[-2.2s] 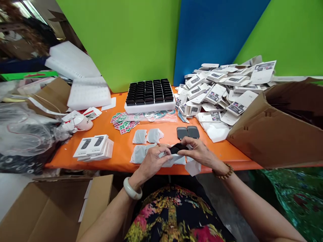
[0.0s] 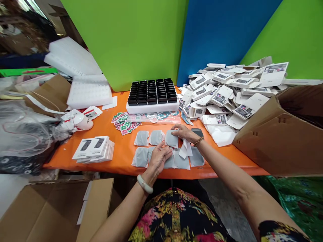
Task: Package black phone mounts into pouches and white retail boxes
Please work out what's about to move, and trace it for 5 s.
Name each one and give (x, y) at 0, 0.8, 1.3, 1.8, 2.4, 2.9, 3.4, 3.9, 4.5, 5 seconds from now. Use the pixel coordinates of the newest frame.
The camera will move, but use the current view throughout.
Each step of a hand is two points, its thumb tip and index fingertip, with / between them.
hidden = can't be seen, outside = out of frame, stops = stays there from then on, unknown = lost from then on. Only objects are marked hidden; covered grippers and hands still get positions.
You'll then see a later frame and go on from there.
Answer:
black phone mount: (187, 135) (187, 135) (187, 135) (187, 135) (185, 135) (189, 146) (192, 157) hidden hidden hidden
white translucent pouch: (185, 150) (184, 156) (188, 177) (185, 173) (179, 169) (183, 168) (190, 163) (189, 156) (185, 156) (186, 138)
left hand: (171, 146)/(166, 143) (180, 150)/(174, 152) (184, 151)/(181, 153) (181, 155)/(178, 159) (179, 162)/(181, 163) (182, 161)/(183, 163) (191, 161)/(191, 164) (179, 148)/(177, 146) (186, 157)/(181, 153) (179, 149)/(173, 147)
right hand: (171, 133)/(172, 131) (185, 149)/(184, 137) (187, 151)/(188, 153) (189, 154)/(193, 164) (187, 141)/(184, 130) (194, 143)/(197, 142) (195, 156)/(196, 156) (193, 147)/(193, 154) (185, 153)/(185, 143) (187, 132)/(186, 129)

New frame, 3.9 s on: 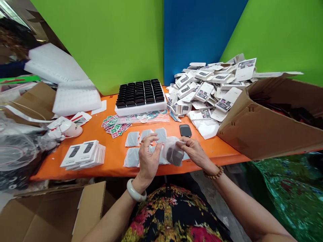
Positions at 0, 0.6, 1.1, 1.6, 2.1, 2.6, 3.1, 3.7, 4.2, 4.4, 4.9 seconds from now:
white translucent pouch: (173, 151) (170, 152) (174, 135) stops
white translucent pouch: hidden hidden hidden hidden (206, 128) (186, 149) (179, 162) (185, 161) (183, 157) (183, 162) (177, 162)
left hand: (162, 144)/(161, 143) (170, 152)/(168, 149) (166, 146)/(161, 145) (165, 147)/(162, 145) (175, 145)/(171, 146) (189, 142)/(188, 145) (189, 152)/(182, 145) (185, 151)/(181, 154) (182, 148)/(180, 153) (181, 149)/(178, 154) (177, 157)/(178, 160)
right hand: (176, 142)/(177, 149) (170, 149)/(170, 139) (175, 130)/(173, 127) (192, 127)/(192, 124) (207, 129)/(205, 131) (184, 164)/(178, 166) (187, 147)/(189, 148) (191, 153)/(190, 154) (191, 152)/(193, 158) (190, 151)/(193, 160) (185, 135)/(183, 126)

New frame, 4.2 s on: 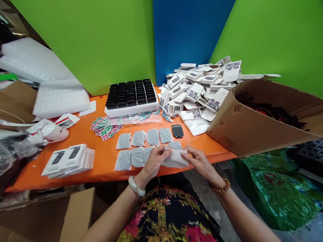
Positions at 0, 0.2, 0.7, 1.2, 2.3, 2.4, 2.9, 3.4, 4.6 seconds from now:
white translucent pouch: (175, 159) (175, 163) (169, 164) (170, 162) (183, 157) (181, 159) (175, 159) (173, 162) (176, 135)
left hand: (172, 150)/(171, 154) (171, 150)/(169, 156) (169, 158)/(170, 162) (168, 158)/(169, 161) (184, 162)/(183, 165) (183, 159)/(183, 162) (180, 168)/(176, 162) (174, 159)/(170, 157) (114, 143)/(110, 138)
right hand: (182, 153)/(185, 159) (181, 153)/(184, 161) (177, 136)/(175, 127) (178, 132)/(182, 127) (183, 165)/(182, 150) (184, 161)/(182, 157) (181, 152)/(181, 156) (174, 159)/(173, 152) (158, 125)/(160, 124)

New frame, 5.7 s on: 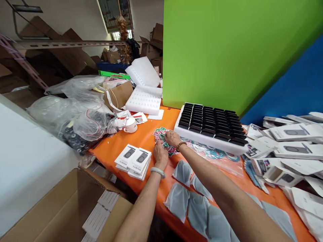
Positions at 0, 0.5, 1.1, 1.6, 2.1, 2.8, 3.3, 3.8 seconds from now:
red and green sticker card: hidden hidden hidden hidden hidden (232, 219) (294, 228) (282, 223)
left hand: (165, 148)/(164, 142) (162, 141)/(163, 141) (171, 154)/(168, 154) (164, 154)/(162, 152) (166, 155)/(170, 160) (244, 219)/(243, 222) outside outside/(256, 232)
right hand: (166, 136)/(166, 136) (173, 133)/(170, 137) (171, 148)/(170, 150) (166, 133)/(166, 135) (175, 168)/(173, 168) (244, 230)/(238, 214) (316, 231)/(309, 231) (279, 237)/(272, 225)

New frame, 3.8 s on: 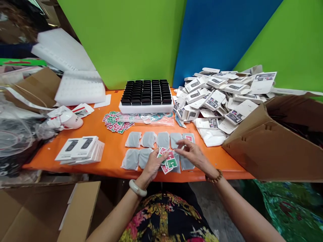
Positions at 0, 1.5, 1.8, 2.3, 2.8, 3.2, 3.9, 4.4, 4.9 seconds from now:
red and green sticker card: (171, 159) hidden hidden (176, 143) stops
red and green sticker card: hidden (155, 155) (153, 156) (149, 140) stops
red and green sticker card: hidden hidden hidden hidden (142, 159) (138, 146) (133, 141) stops
red and green sticker card: hidden hidden hidden hidden hidden hidden (125, 163) (141, 167) (171, 164)
red and green sticker card: hidden hidden hidden hidden hidden hidden hidden (129, 162) (158, 158)
left hand: (172, 153)/(168, 152) (155, 153)/(151, 151) (152, 153)/(149, 151) (143, 154)/(141, 155) (132, 151)/(134, 150) (123, 155)/(125, 153) (123, 159)/(126, 156) (142, 162)/(138, 156) (169, 161)/(166, 157)
right hand: (176, 148)/(177, 144) (163, 139)/(166, 140) (159, 139)/(161, 136) (148, 135)/(151, 136) (138, 156)/(142, 152) (134, 142)/(134, 140) (127, 145)/(130, 144) (142, 160)/(147, 159) (171, 157)/(173, 159)

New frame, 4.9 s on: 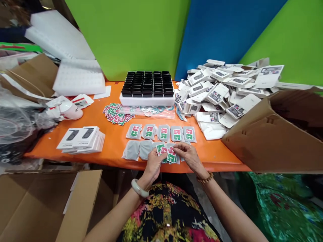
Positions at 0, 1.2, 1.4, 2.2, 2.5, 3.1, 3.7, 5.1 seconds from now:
red and green sticker card: (172, 155) hidden hidden (184, 153) stops
red and green sticker card: hidden hidden hidden (146, 160) (148, 161) (146, 152) stops
red and green sticker card: (159, 149) (151, 151) (152, 152) (138, 155) (141, 155) (128, 155) (133, 150) (132, 152)
left hand: (170, 152)/(167, 148) (163, 154)/(158, 151) (163, 154)/(158, 151) (147, 156)/(144, 154) (146, 153)/(146, 153) (128, 152)/(129, 154) (132, 148)/(130, 146) (141, 117)/(145, 115)
right hand: (172, 149)/(173, 150) (175, 149)/(175, 147) (175, 149)/(174, 145) (159, 147)/(160, 148) (149, 154)/(150, 153) (147, 145)/(144, 147) (154, 141)/(152, 141) (154, 118)/(152, 115)

